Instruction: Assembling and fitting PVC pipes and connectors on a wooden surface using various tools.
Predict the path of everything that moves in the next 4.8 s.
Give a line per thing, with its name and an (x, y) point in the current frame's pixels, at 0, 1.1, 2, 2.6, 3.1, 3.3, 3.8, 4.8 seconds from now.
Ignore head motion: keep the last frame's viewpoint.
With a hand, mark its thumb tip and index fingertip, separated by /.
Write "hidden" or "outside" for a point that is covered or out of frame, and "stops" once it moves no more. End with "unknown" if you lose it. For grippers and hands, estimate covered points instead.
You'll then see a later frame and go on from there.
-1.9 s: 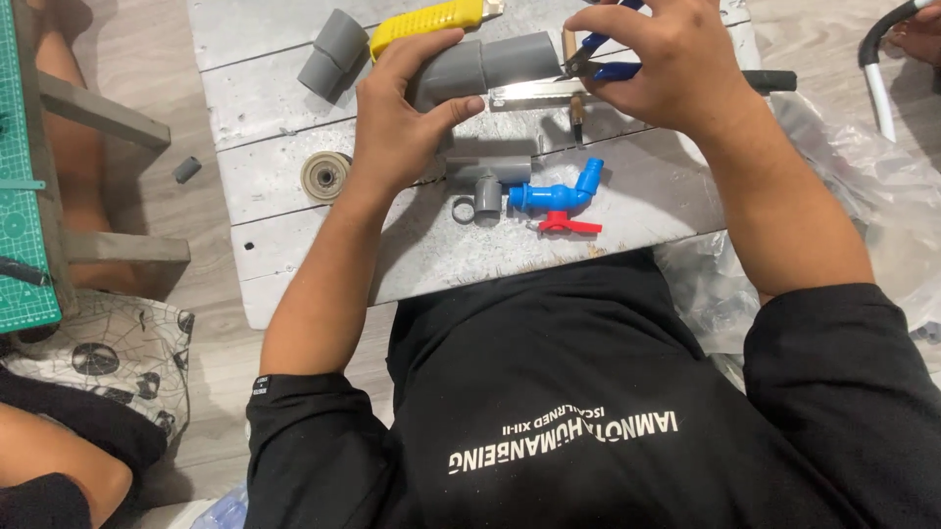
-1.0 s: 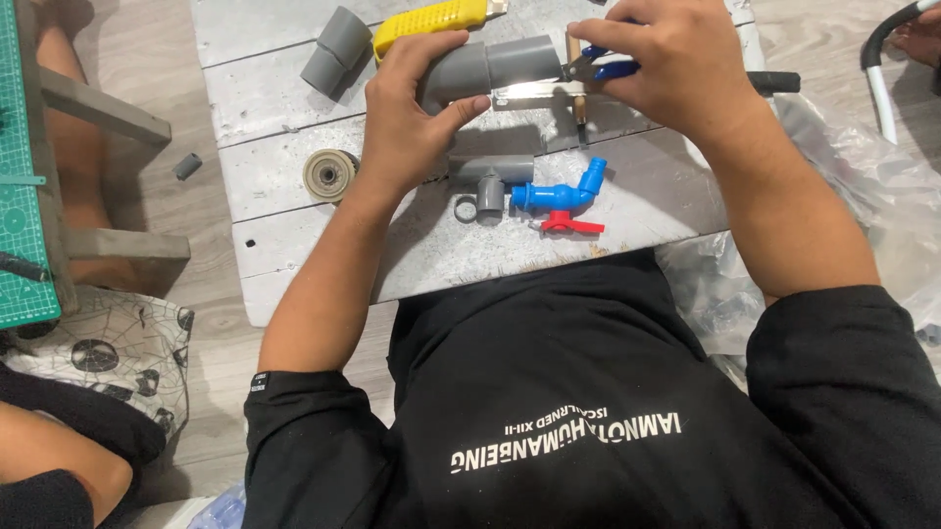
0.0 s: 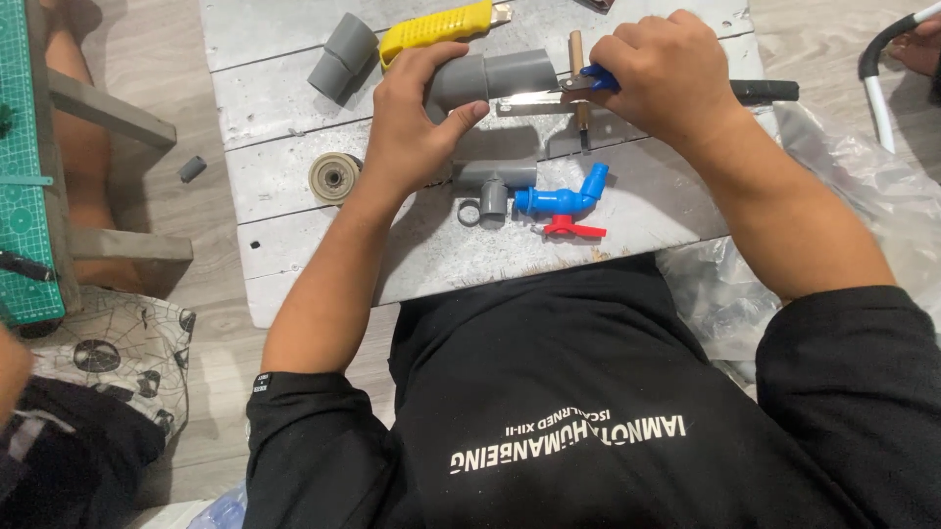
blue-handled cutting pliers: (595, 81) (608, 80) (592, 94) (589, 99) (591, 96) (594, 95) (589, 85) (601, 86)
left hand: (482, 110)/(466, 51) (488, 103)/(462, 26) (472, 77)/(466, 59) (458, 81)/(463, 59) (461, 86)/(455, 57) (469, 101)/(456, 52) (458, 79)/(469, 74) (474, 107)/(463, 53)
right hand: (584, 74)/(613, 67) (562, 89)/(591, 93) (561, 132)/(568, 110) (560, 131)/(577, 119) (553, 125)/(584, 130) (548, 124)/(577, 123) (557, 111)/(570, 80) (559, 93)/(594, 96)

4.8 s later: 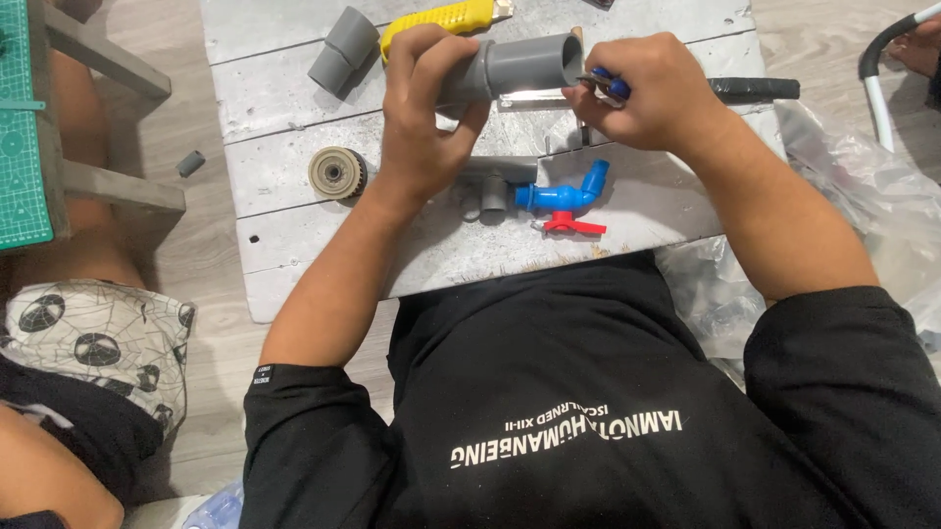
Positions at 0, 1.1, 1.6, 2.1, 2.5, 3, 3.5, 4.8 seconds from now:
blue-handled cutting pliers: (609, 84) (602, 86) (602, 85) (604, 85) (609, 91) (608, 100) (610, 99) (624, 56)
left hand: (482, 102)/(474, 46) (473, 101)/(477, 50) (475, 99)/(478, 47) (474, 95)/(477, 48) (480, 87)/(487, 57) (484, 91)/(498, 67) (486, 103)/(490, 56) (498, 103)/(476, 35)
right hand: (566, 91)/(601, 94) (571, 108)/(585, 83) (573, 103)/(589, 91) (574, 119)/(588, 100) (584, 137)/(585, 112) (578, 130)/(603, 126) (581, 116)/(611, 123) (605, 65)/(607, 37)

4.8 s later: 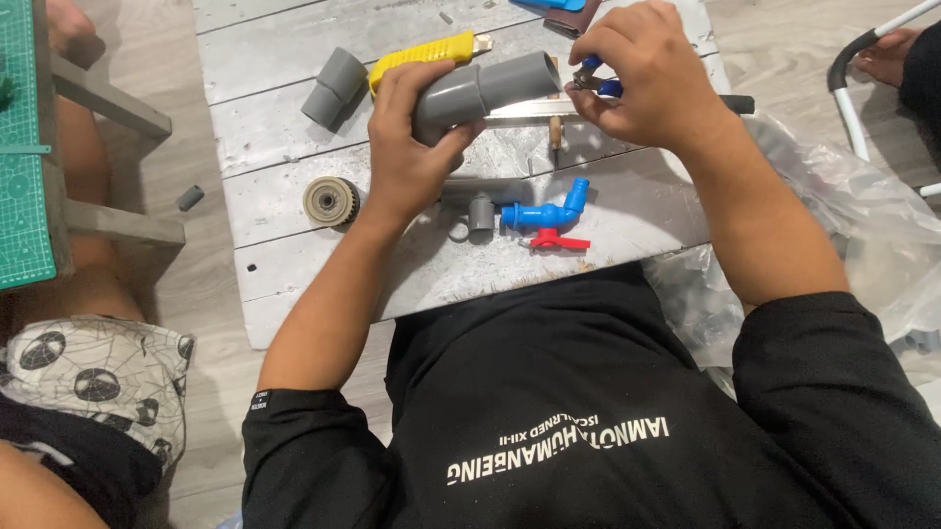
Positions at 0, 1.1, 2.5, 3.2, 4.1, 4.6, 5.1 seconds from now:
gray PVC elbow pipe assembly: (481, 91) (480, 103) (481, 95) (486, 123) (474, 93) (474, 96) (473, 104)
blue-handled cutting pliers: (595, 79) (576, 96) (582, 101) (578, 139) (574, 93) (570, 96) (564, 111)
left hand: (479, 127)/(454, 67) (472, 135)/(457, 79) (478, 124)/(457, 71) (480, 147)/(482, 92) (470, 126)/(460, 66) (468, 125)/(460, 69) (462, 129)/(462, 74)
right hand: (578, 87)/(577, 63) (575, 75)/(575, 70) (561, 85)/(589, 96) (573, 117)/(577, 124) (563, 95)/(581, 69) (558, 94)/(578, 66) (555, 113)/(579, 91)

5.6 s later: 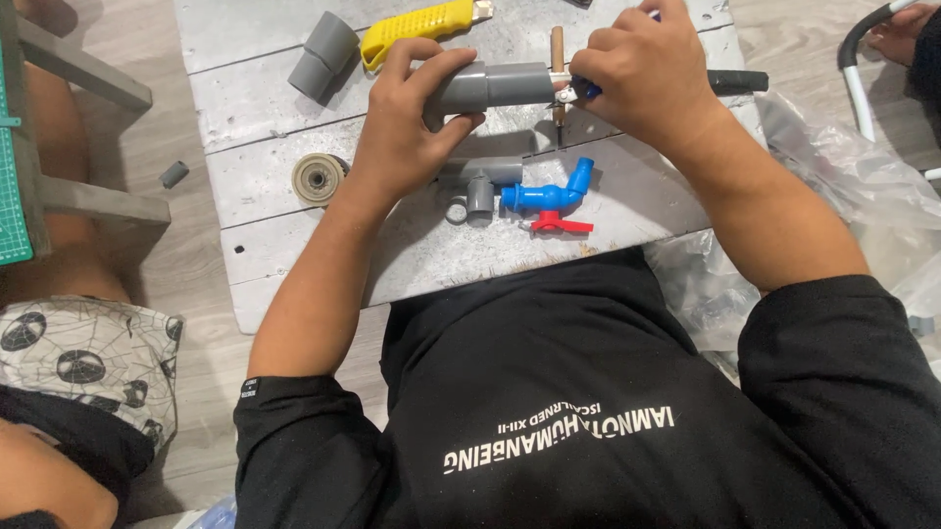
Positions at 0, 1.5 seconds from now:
gray PVC elbow pipe assembly: (485, 87) (437, 45)
blue-handled cutting pliers: (584, 88) (616, 22)
left hand: (477, 120)/(475, 56) (468, 77)/(431, 16)
right hand: (573, 73)/(587, 64) (606, 46)/(626, 13)

